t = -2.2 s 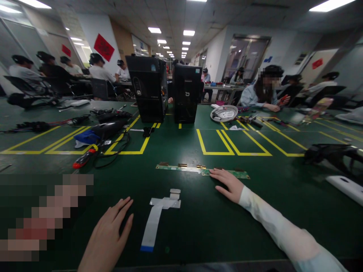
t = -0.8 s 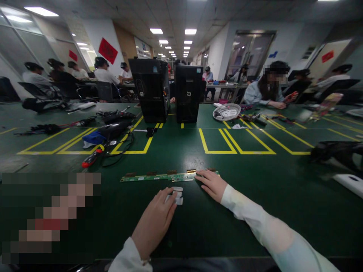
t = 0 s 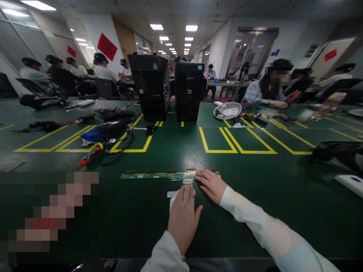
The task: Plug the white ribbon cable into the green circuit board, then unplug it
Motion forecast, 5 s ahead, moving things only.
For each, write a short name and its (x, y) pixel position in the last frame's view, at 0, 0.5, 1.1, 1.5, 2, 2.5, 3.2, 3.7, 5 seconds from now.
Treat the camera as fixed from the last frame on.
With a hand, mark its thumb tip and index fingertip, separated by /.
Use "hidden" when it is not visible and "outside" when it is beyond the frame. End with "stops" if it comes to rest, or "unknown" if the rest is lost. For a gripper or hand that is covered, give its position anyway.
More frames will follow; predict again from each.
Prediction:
long green circuit board: (171, 176) (170, 176) (171, 176) (172, 175) (171, 175) (171, 175) (171, 175) (169, 176) (281, 172)
white ribbon cable: (172, 199) (171, 200) (172, 199) (172, 198) (172, 197) (171, 193) (175, 203) (175, 204) (272, 176)
left hand: (198, 204)/(194, 188) (198, 207)/(194, 190) (200, 204)/(195, 189) (199, 204)/(194, 188) (197, 204)/(193, 188) (195, 203)/(193, 187) (156, 210)/(158, 192) (133, 215)/(133, 199) (132, 216)/(132, 200)
right hand: (201, 186)/(194, 178) (201, 186)/(194, 177) (201, 186)/(193, 177) (201, 185)/(194, 177) (202, 186)/(194, 178) (202, 186)/(193, 177) (203, 185)/(194, 177) (194, 198)/(186, 185) (286, 189)/(290, 184)

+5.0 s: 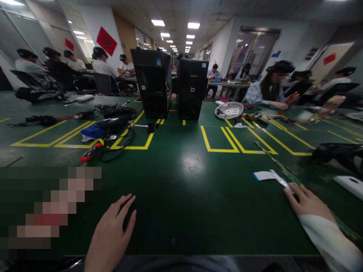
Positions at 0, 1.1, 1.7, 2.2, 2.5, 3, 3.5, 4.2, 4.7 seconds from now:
long green circuit board: (285, 172) (290, 164) (290, 164) (290, 164) (290, 164) (290, 164) (290, 164) (292, 166) (276, 162)
white ribbon cable: (273, 176) (282, 177) (224, 191) (173, 195) (168, 202) (168, 207) stops
right hand: (286, 189)/(290, 184) (290, 181)/(293, 178) (239, 193)/(229, 184) (184, 189)/(178, 184) (180, 200)/(173, 190) (208, 168)/(204, 160) (279, 165)/(289, 166) (282, 165)/(293, 169) (269, 165)/(275, 164)

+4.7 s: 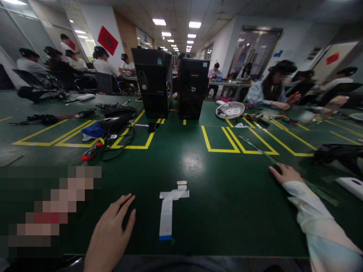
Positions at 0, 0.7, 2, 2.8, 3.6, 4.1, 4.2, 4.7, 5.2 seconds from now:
long green circuit board: (277, 162) (203, 165) (175, 169) (171, 174) stops
white ribbon cable: (167, 207) (167, 207) (183, 192) (172, 197) (172, 195) stops
left hand: (135, 211)/(133, 196) (135, 211)/(133, 196) (182, 206)/(184, 190) (197, 205)/(194, 189) (195, 202)/(195, 187) (194, 201)/(193, 186) stops
right hand: (270, 166)/(276, 165) (214, 182)/(210, 169) (202, 182)/(198, 172) (200, 189)/(194, 176) stops

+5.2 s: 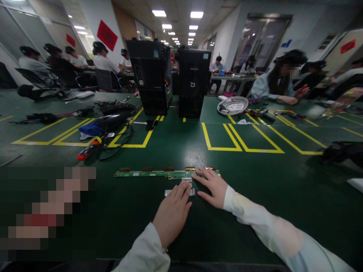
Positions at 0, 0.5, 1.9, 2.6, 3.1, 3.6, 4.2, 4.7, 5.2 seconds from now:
long green circuit board: (168, 175) (168, 176) (177, 179) (267, 176) (292, 166) (297, 165) stops
white ribbon cable: (168, 193) (188, 189) (183, 206) (254, 182) (277, 166) (280, 162) (282, 173) (227, 185) (170, 198)
left hand: (190, 203)/(192, 187) (188, 204)/(192, 187) (144, 207)/(146, 191) (145, 207)/(146, 191) (145, 207)/(146, 190) (145, 207)/(145, 190) (145, 207)/(146, 191) (145, 204)/(147, 188) (139, 202)/(146, 187)
right hand: (199, 192)/(192, 176) (198, 191)/(192, 176) (201, 203)/(193, 187) (274, 196)/(270, 183) (290, 177)/(296, 174) (292, 173)/(298, 172) (291, 178)/(294, 176) (242, 182)/(234, 177) (186, 189)/(179, 187)

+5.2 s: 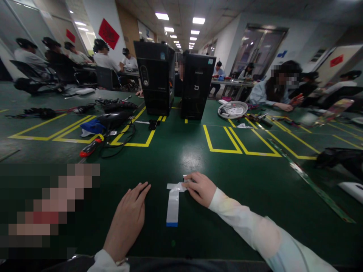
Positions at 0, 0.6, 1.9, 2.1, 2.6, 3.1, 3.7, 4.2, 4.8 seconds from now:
long green circuit board: (296, 168) (296, 168) (264, 169) (259, 172) (259, 172) (219, 168) (172, 173) stops
white ribbon cable: (174, 197) (170, 211) stops
left hand: (144, 200)/(150, 185) (144, 199)/(149, 186) (149, 199)/(150, 186) (149, 199)/(150, 185) (149, 200)/(150, 185) (149, 199)/(149, 185) (150, 200)/(150, 185) (150, 200)/(150, 186) (170, 208)/(175, 195)
right hand: (190, 189)/(183, 186) (240, 165)/(238, 159) (274, 188)/(272, 178) (271, 189)/(270, 180) (278, 195)/(286, 189) (252, 188)/(249, 175) (204, 189)/(202, 175) (204, 182)/(198, 175) (202, 184)/(197, 176)

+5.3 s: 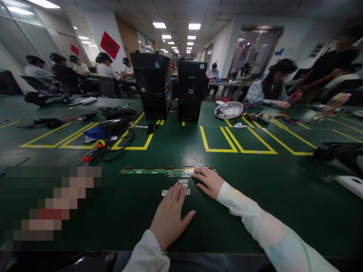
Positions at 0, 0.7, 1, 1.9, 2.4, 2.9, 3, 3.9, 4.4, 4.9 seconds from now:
left hand: (193, 211)/(186, 187) (199, 211)/(189, 184) (199, 211)/(189, 185) (202, 204)/(189, 183) (203, 200)/(189, 182) (200, 195)/(190, 181) (198, 194)/(191, 179) (141, 206)/(139, 194) (196, 203)/(192, 187) (194, 202)/(189, 185)

